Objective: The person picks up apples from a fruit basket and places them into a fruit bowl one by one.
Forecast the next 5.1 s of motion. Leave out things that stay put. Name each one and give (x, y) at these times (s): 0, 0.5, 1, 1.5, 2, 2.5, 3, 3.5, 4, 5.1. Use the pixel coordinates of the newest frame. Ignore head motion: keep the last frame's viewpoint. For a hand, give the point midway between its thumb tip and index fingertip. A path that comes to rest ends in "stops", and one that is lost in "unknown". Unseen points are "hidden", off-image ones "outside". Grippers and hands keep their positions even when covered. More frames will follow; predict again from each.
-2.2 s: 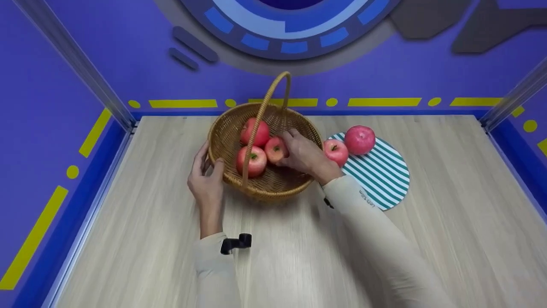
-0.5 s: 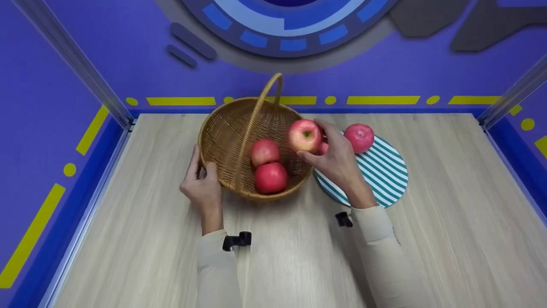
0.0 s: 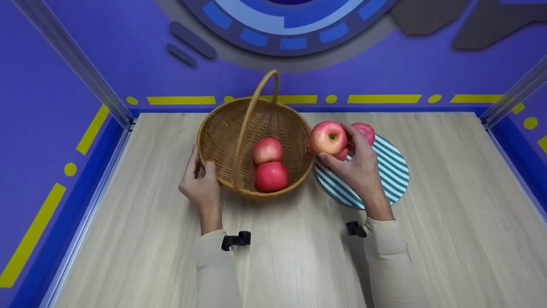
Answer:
red-yellow apple: (328, 139) (340, 142) (364, 139) (387, 139) (394, 142) (396, 145) (398, 150) (398, 154) stops
right hand: (333, 143) (343, 145) (368, 142) (389, 142) (397, 144) (400, 146) (402, 150) (402, 153) stops

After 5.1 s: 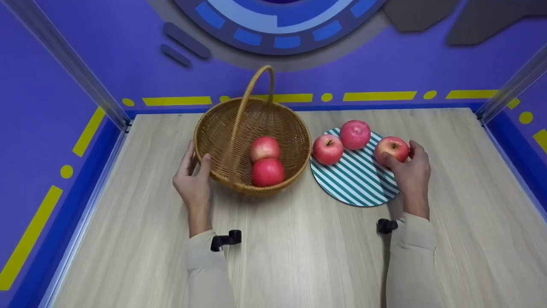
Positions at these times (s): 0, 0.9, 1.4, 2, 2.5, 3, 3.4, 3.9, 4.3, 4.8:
right hand: (400, 150) (395, 140) (382, 138) (377, 139) (365, 140) (348, 140) (328, 137) (298, 147) (281, 156) (270, 165)

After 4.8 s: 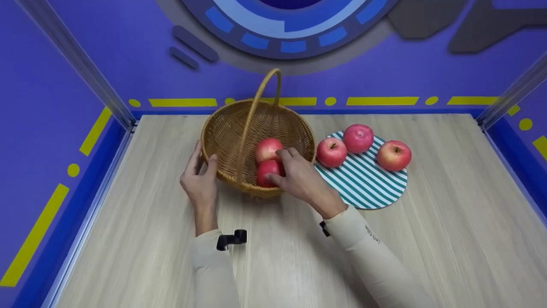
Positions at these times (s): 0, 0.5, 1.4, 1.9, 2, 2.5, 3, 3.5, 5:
red pomegranate: (269, 174) (268, 174) (267, 172) (271, 163) (273, 161) (287, 154) (309, 153) (334, 152) (366, 159)
right hand: (275, 166) (274, 173) (271, 173) (275, 163) (277, 162) (292, 158) (316, 158) (341, 158) (372, 163)

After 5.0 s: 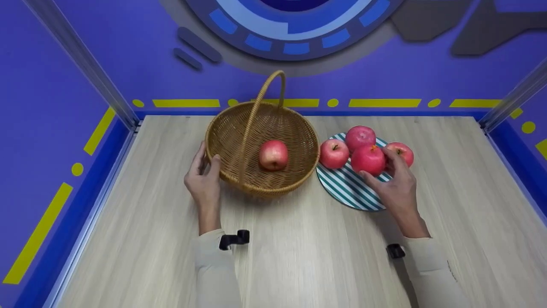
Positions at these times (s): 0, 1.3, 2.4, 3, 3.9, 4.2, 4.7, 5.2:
right hand: (374, 165) (367, 173) (369, 170) (369, 168) (356, 159) (347, 156) (327, 154) (305, 156)

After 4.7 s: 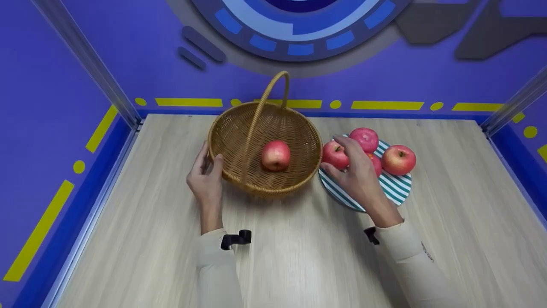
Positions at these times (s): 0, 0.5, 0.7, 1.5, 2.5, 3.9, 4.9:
right hand: (330, 155) (308, 157) (304, 158) (287, 154) (280, 163) (278, 163) (279, 150)

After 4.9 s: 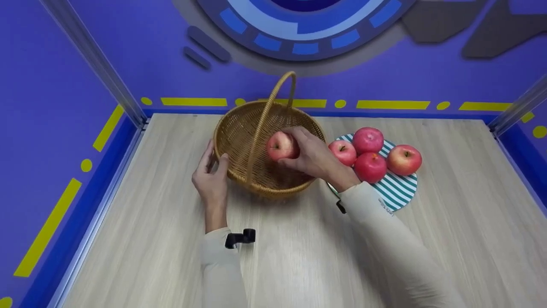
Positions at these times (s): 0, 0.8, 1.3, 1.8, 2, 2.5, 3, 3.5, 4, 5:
pink-red apple: (282, 146) (307, 145) (331, 152) (348, 164) (354, 168) (369, 175) (373, 184) (372, 191) (372, 193) (377, 194)
right hand: (284, 150) (311, 149) (337, 157) (356, 169) (361, 172) (375, 179) (379, 187) (378, 193) (379, 194) (385, 194)

